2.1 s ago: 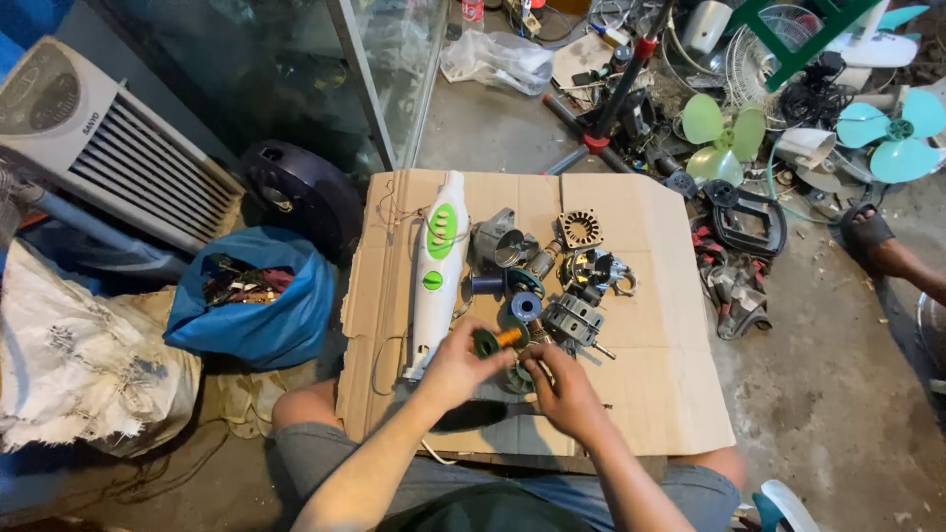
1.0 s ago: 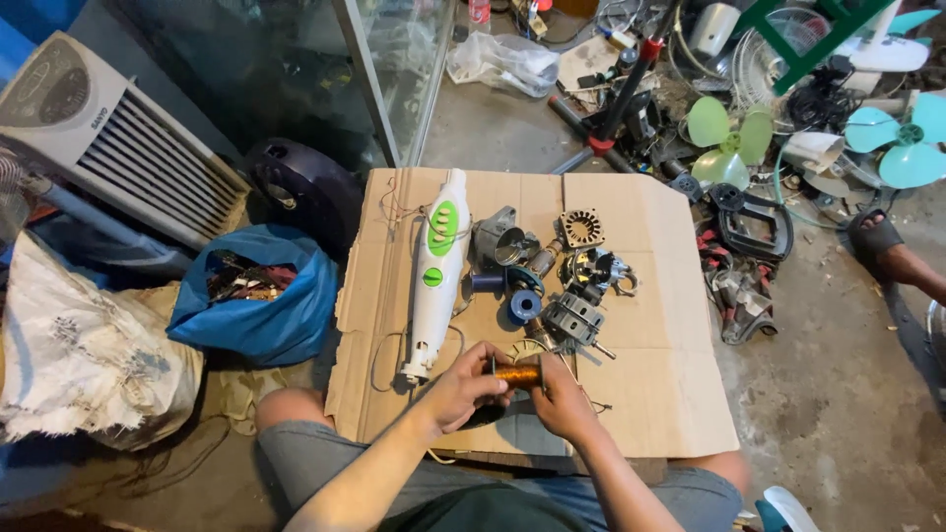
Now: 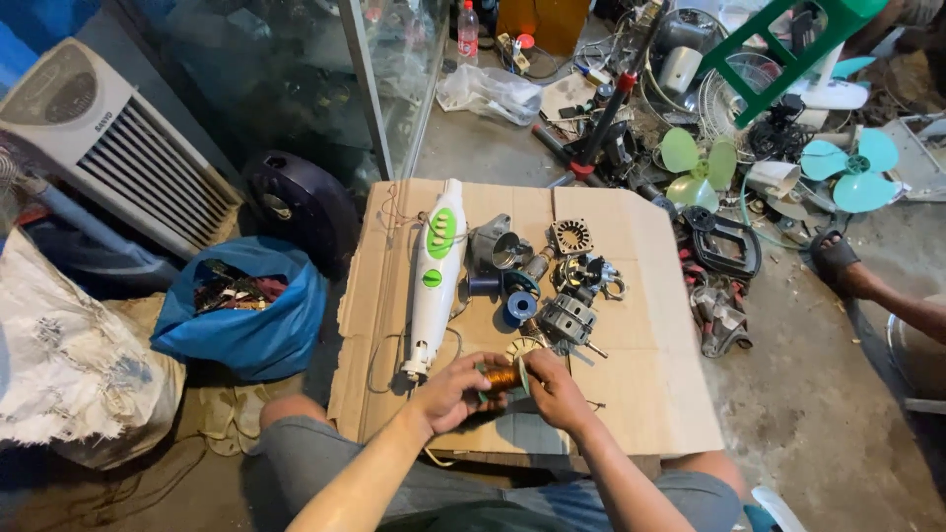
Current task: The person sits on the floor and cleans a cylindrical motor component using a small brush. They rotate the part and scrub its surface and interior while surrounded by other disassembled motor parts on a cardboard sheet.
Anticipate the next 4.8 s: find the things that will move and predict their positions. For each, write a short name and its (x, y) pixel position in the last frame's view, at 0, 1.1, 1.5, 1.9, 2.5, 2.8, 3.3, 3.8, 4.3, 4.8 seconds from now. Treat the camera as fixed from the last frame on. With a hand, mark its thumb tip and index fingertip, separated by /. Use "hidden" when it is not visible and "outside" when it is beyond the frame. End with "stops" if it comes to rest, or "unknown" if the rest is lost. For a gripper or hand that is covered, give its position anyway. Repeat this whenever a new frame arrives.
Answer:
green spool of copper wire: (503, 378) (515, 326) (516, 341) (515, 343) (516, 339) (519, 346) (523, 357) (542, 375) (529, 368) (497, 322)
left hand: (490, 384)/(502, 361) (515, 333)/(523, 321) (524, 345)/(525, 331) (522, 344)/(524, 333) (515, 334)/(521, 330) (515, 343)/(523, 335) (511, 344)/(525, 345) (534, 367)/(537, 322) (518, 362)/(519, 344) (505, 339)/(481, 306)
right hand: (524, 371)/(519, 377) (522, 394)/(528, 353) (609, 388)/(600, 369) (587, 392)/(576, 361) (588, 395)/(578, 366) (587, 386)/(587, 368) (542, 370)/(547, 347) (560, 365)/(546, 348) (545, 354)/(537, 358) (534, 366)/(529, 366)

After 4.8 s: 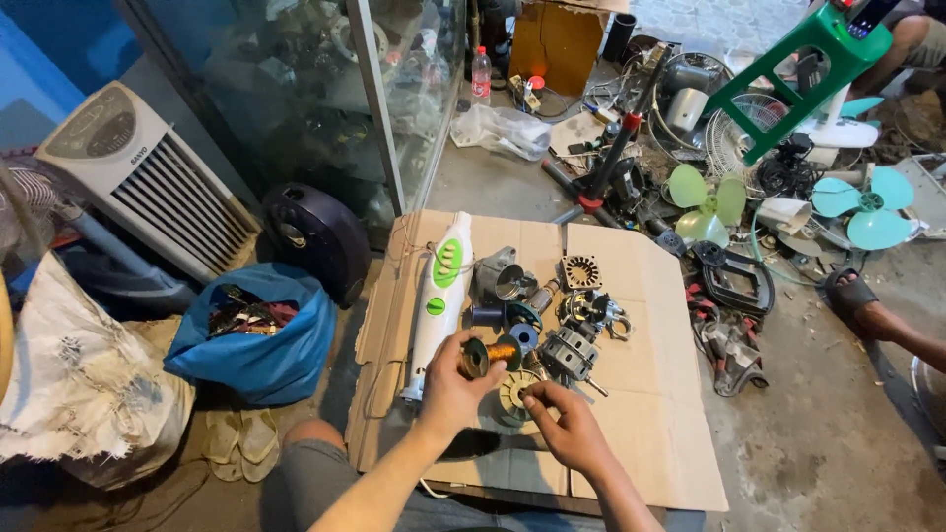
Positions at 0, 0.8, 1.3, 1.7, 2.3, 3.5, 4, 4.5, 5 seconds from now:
green spool of copper wire: (494, 353) (497, 371) (503, 389) (496, 356) (522, 397) (519, 399) (492, 337) (507, 385) (501, 356)
left hand: (501, 371)/(478, 337) (491, 388)/(481, 351) (491, 402)/(492, 364) (484, 376)/(476, 326) (503, 409)/(511, 377) (514, 407)/(507, 378) (495, 351)/(474, 332) (496, 390)/(495, 371) (497, 366)/(494, 335)
right hand: (529, 401)/(524, 400) (515, 408)/(515, 397) (526, 374)/(524, 363) (513, 400)/(512, 391) (540, 363)/(537, 359) (536, 383)/(531, 377) (519, 383)/(522, 386) (544, 367)/(537, 371) (523, 381)/(527, 378)

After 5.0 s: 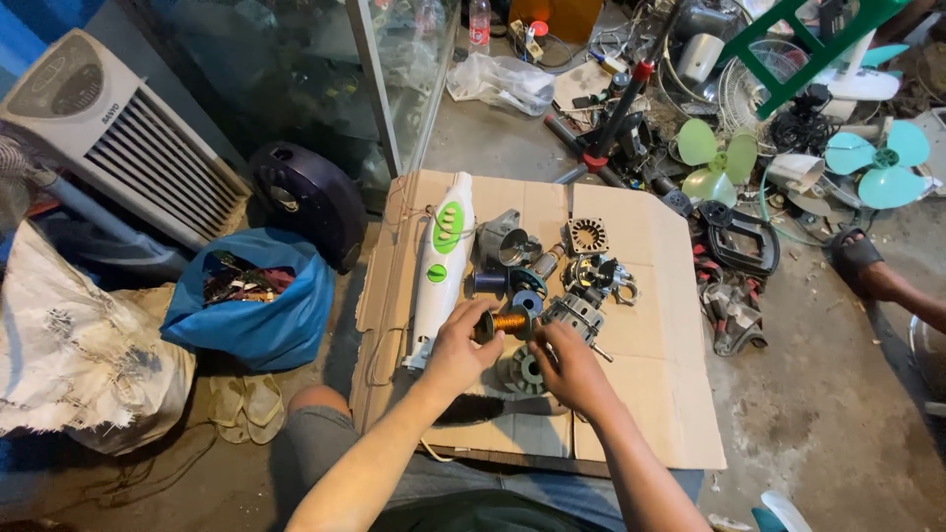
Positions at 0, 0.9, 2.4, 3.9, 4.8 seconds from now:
green spool of copper wire: (507, 322) (484, 296) (502, 342) (512, 319) (503, 351)
left hand: (503, 332)/(499, 301) (486, 306)/(472, 289) (497, 352)/(496, 321) (511, 331)/(498, 305) (491, 344)/(495, 329)
right hand: (529, 348)/(533, 344) (545, 333)/(540, 335) (535, 346)/(538, 343) (540, 350)/(535, 344) (538, 335)/(535, 337)

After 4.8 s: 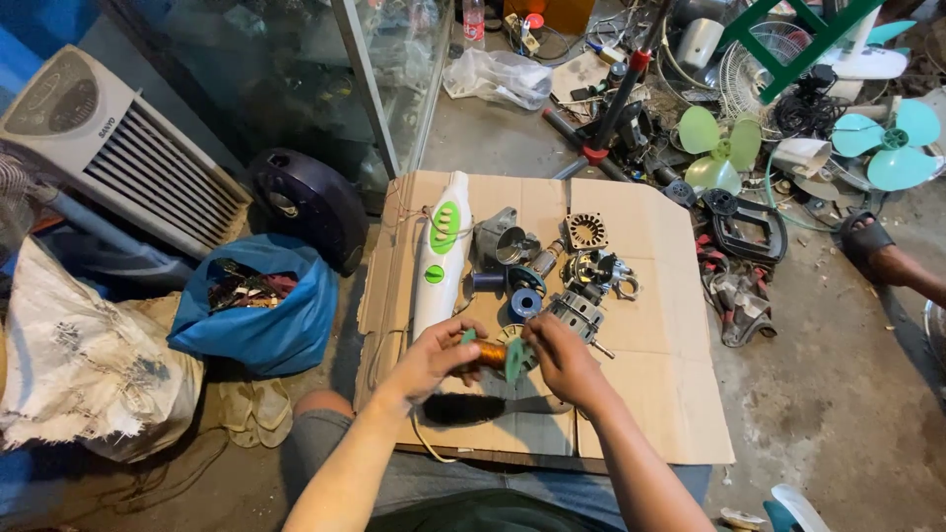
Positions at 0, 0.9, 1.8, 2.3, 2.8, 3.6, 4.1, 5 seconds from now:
green spool of copper wire: (494, 355) (505, 317) (511, 365) (505, 325) (507, 340) (495, 329) (496, 305) (492, 358)
left hand: (482, 349)/(485, 333) (490, 318)/(492, 305) (505, 369)/(509, 337) (501, 334)/(498, 303) (497, 346)/(495, 320) (490, 340)/(491, 310) (497, 319)/(480, 291) (487, 362)/(484, 338)
right hand: (528, 338)/(525, 340) (532, 340)/(529, 335) (545, 329)/(539, 333) (527, 350)/(528, 348) (530, 328)/(528, 325) (532, 354)/(528, 348) (530, 351)/(525, 345) (522, 366)/(518, 358)

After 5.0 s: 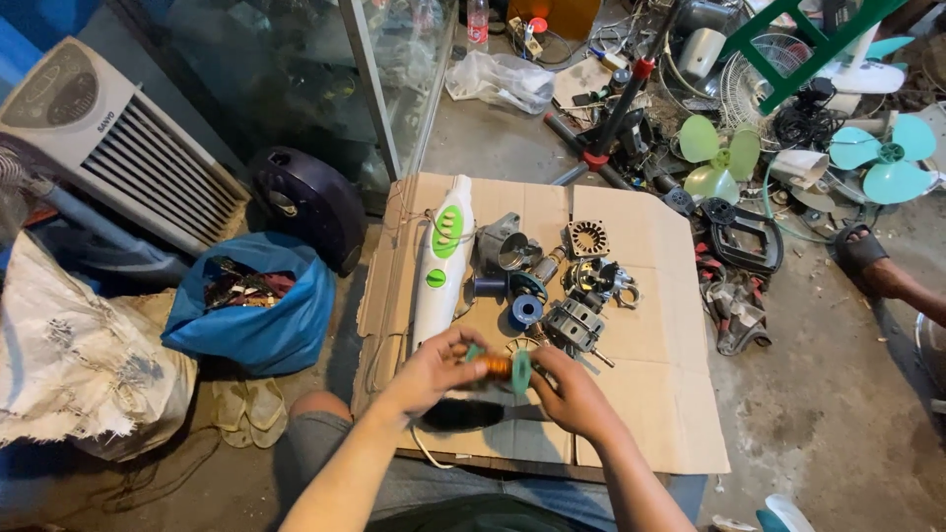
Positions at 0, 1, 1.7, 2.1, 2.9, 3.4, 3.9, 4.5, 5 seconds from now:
green spool of copper wire: (498, 366) (507, 330) (485, 332) (520, 367) (498, 317) (503, 340) (524, 374) (526, 382) (526, 351)
left hand: (493, 371)/(490, 346) (501, 340)/(503, 317) (480, 347)/(479, 322) (507, 386)/(509, 345) (492, 337)/(486, 311) (499, 359)/(489, 326) (514, 387)/(515, 351) (515, 392)/(523, 357) (522, 364)/(524, 338)
right hand: (527, 376)/(524, 367) (547, 363)/(541, 360) (538, 390)/(536, 388) (569, 352)/(566, 347) (535, 384)/(531, 376) (547, 382)/(542, 379) (561, 379)/(549, 363) (566, 345)/(560, 344) (557, 367)/(551, 355)

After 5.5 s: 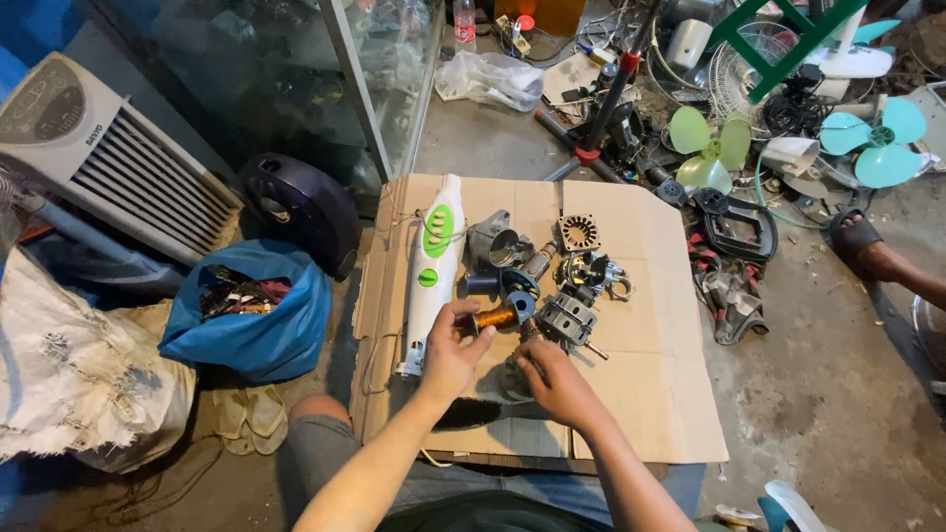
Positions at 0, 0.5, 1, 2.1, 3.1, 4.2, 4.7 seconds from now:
green spool of copper wire: (495, 318) (512, 376) (512, 335) (486, 354) (506, 360) (504, 336) (505, 338)
left hand: (492, 332)/(477, 310) (504, 389)/(507, 356) (508, 349)/(507, 327) (482, 366)/(484, 340) (505, 376)/(498, 347) (498, 353)/(497, 329) (496, 353)/(505, 324)
right hand: (519, 362)/(517, 362) (550, 347)/(545, 349) (540, 350)/(534, 342) (535, 354)/(532, 353) (526, 339)/(523, 335) (530, 374)/(529, 372) (532, 342)/(530, 333)

